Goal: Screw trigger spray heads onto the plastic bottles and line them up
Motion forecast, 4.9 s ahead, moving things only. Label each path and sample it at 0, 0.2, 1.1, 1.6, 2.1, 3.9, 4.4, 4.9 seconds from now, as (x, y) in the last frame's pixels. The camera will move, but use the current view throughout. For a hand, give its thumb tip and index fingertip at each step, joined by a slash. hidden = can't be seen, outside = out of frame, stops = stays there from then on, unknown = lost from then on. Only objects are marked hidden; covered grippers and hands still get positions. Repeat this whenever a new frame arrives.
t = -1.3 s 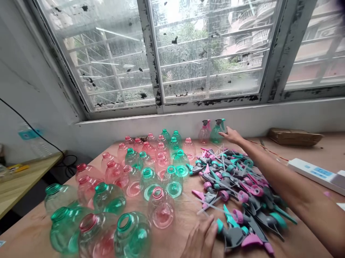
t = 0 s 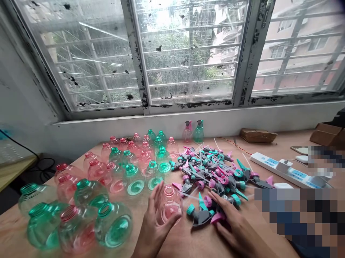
clear pink plastic bottle: (169, 204) (173, 205) (187, 211) (189, 219) (194, 226) (195, 225) (197, 226) (199, 224)
pink and grey trigger spray head: (218, 211) (221, 206) (237, 207) (236, 211) hidden (235, 218) (237, 215) (239, 213)
left hand: (176, 210)/(161, 184) (183, 220)/(165, 192) (180, 221)/(187, 206) (189, 246)/(179, 206) (186, 253)/(180, 202) (184, 245)/(178, 199) (179, 213)/(185, 199) (181, 220)/(182, 196)
right hand: (218, 219)/(209, 194) (223, 211)/(215, 195) (237, 208)/(231, 200) (235, 209)/(227, 188) unknown

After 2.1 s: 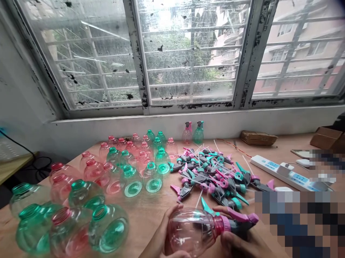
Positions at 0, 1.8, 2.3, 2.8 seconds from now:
left hand: outside/(178, 206) (181, 253)/(176, 203) (177, 218)/(183, 203) (179, 226)/(181, 200)

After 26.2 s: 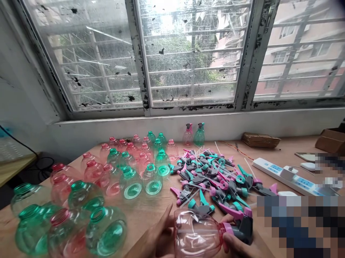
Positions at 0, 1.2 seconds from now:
left hand: outside/(174, 202) (176, 256)/(175, 205)

